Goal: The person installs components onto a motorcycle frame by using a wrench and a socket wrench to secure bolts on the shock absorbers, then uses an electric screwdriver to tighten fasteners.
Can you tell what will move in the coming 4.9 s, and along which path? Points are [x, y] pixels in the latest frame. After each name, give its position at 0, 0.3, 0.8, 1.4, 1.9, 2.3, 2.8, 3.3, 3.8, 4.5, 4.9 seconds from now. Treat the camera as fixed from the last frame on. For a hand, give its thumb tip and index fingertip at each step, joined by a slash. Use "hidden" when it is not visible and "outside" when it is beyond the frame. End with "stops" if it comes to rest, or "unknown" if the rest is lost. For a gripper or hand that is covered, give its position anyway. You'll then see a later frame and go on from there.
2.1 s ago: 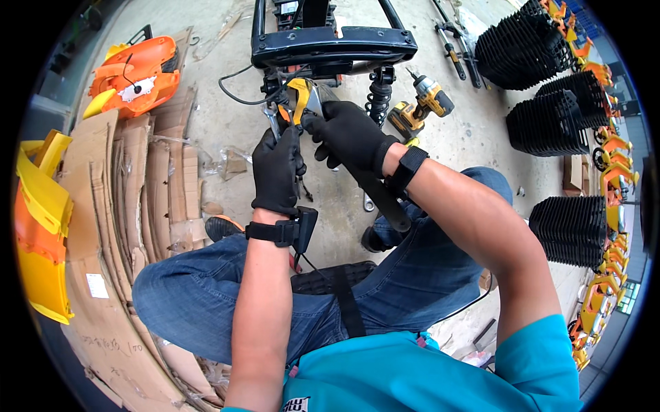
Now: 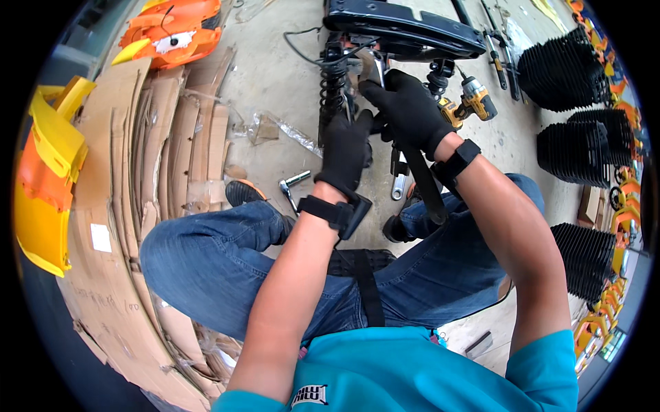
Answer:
large black adjustable wrench: [404, 142] [417, 159] [394, 185] [378, 197] [375, 194] [375, 194] [373, 194] [372, 193] [372, 192] [364, 196] [366, 195]
small silver open-end wrench: [350, 113] [383, 158] [333, 162] [314, 141] [321, 142] [322, 143] hidden hidden hidden hidden hidden
left hand: [371, 114]/[371, 119] [396, 155]/[404, 168] [345, 159]/[347, 171] [318, 146]/[320, 153] [324, 150]/[324, 157] [320, 153]/[321, 154] [325, 155]/[323, 156] stops
right hand: [365, 87]/[373, 96] [382, 106]/[388, 117] [364, 148]/[371, 156] [345, 161]/[356, 166] [345, 160]/[355, 166] [344, 160]/[353, 166] [344, 160]/[353, 165] [341, 160]/[351, 165] stops

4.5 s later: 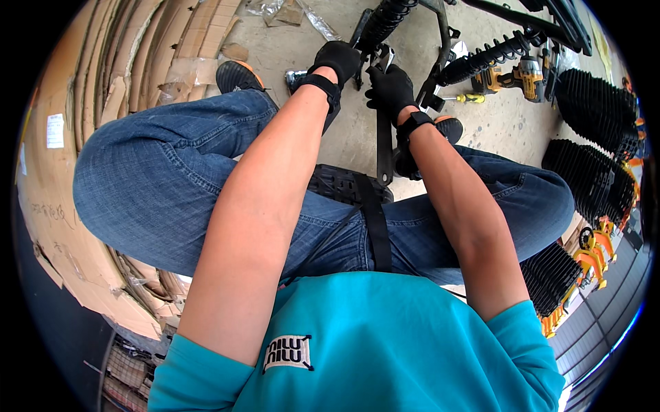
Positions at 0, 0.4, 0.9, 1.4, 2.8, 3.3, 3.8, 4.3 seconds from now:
large black adjustable wrench: [384, 116] [386, 116] [382, 115] [409, 103] [395, 112] [389, 114] [387, 115] [382, 116]

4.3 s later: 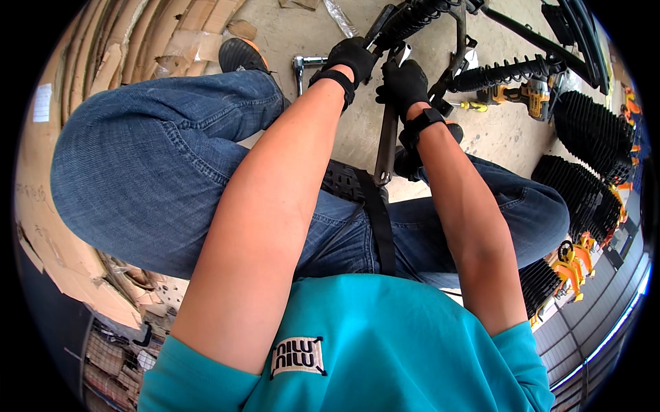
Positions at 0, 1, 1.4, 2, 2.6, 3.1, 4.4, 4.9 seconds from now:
small silver open-end wrench: [370, 44] [373, 47] [372, 48] [370, 48] [368, 57] [365, 58] hidden [362, 51]
left hand: [365, 51]/[367, 44] [371, 53]/[370, 46] [370, 56]/[370, 47] [374, 59]/[371, 49] [364, 62]/[358, 67] [359, 68]/[355, 69] [392, 14]/[382, 15] [352, 66]/[347, 69]

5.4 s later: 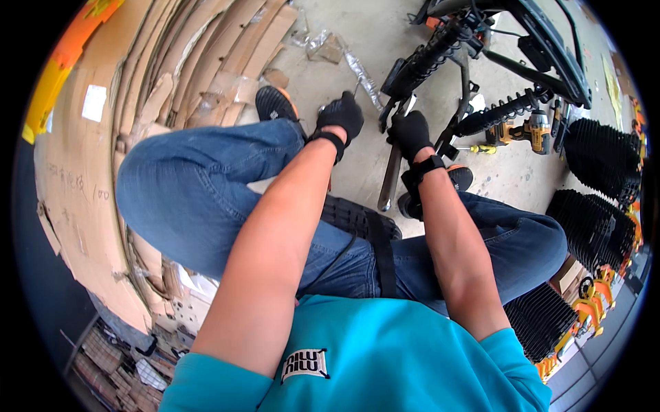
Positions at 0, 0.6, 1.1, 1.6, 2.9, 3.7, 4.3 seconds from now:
large black adjustable wrench: [396, 153] [403, 149] [402, 152] [405, 150] [406, 149] [406, 151] [412, 148]
small silver open-end wrench: [357, 90] [367, 96] [375, 101] [372, 107] hidden [386, 93] [366, 104]
left hand: [358, 106]/[353, 107] [389, 81]/[380, 80] [369, 115]/[365, 117] [360, 126]/[359, 129] [390, 72]/[382, 72] [377, 103]/[371, 106] [359, 116]/[358, 115]
right hand: [390, 121]/[396, 124] [396, 116]/[393, 125] [394, 118]/[396, 126] [396, 116]/[394, 123] [394, 120]/[394, 124] [398, 114]/[397, 124] [401, 112]/[400, 119]

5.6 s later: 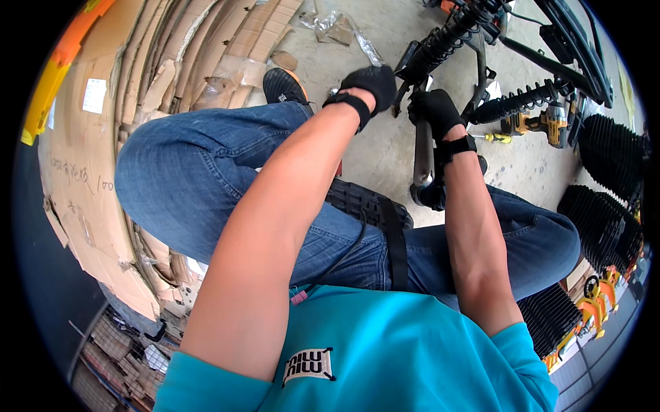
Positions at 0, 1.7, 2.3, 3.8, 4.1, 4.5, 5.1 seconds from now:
small silver open-end wrench: [396, 71] hidden hidden hidden hidden [400, 73] [378, 88]
left hand: [391, 80]/[384, 78] [395, 66]/[388, 67] [393, 73]/[386, 73] [394, 66]/[386, 65] [396, 68]/[390, 65] [395, 92]/[387, 90] [368, 106]/[364, 105]

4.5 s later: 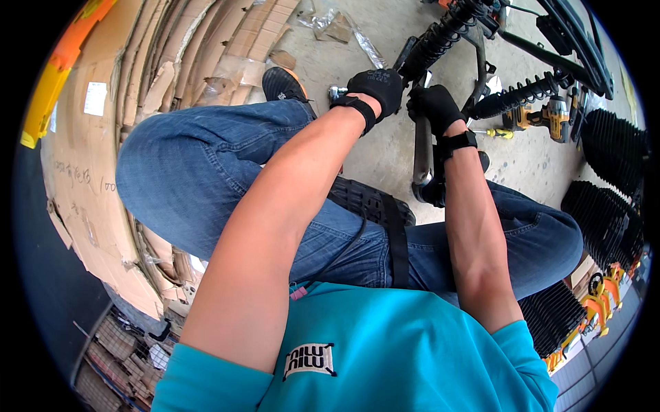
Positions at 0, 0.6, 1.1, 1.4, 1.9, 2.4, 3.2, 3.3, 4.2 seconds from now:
large black adjustable wrench: [423, 127] [427, 126] [428, 124] [429, 125] [431, 127] [429, 125] [430, 125] [429, 126] [437, 122]
small silver open-end wrench: [399, 69] [378, 85] [392, 71] [399, 65] [391, 85] [373, 89] hidden hidden [383, 81]
left hand: [394, 88]/[386, 86] [369, 103]/[365, 102] [384, 77]/[376, 78] [387, 72]/[380, 74] [383, 100]/[380, 101] [359, 99]/[357, 100] [396, 69]/[386, 68] [398, 72]/[389, 70] [369, 102]/[365, 101]

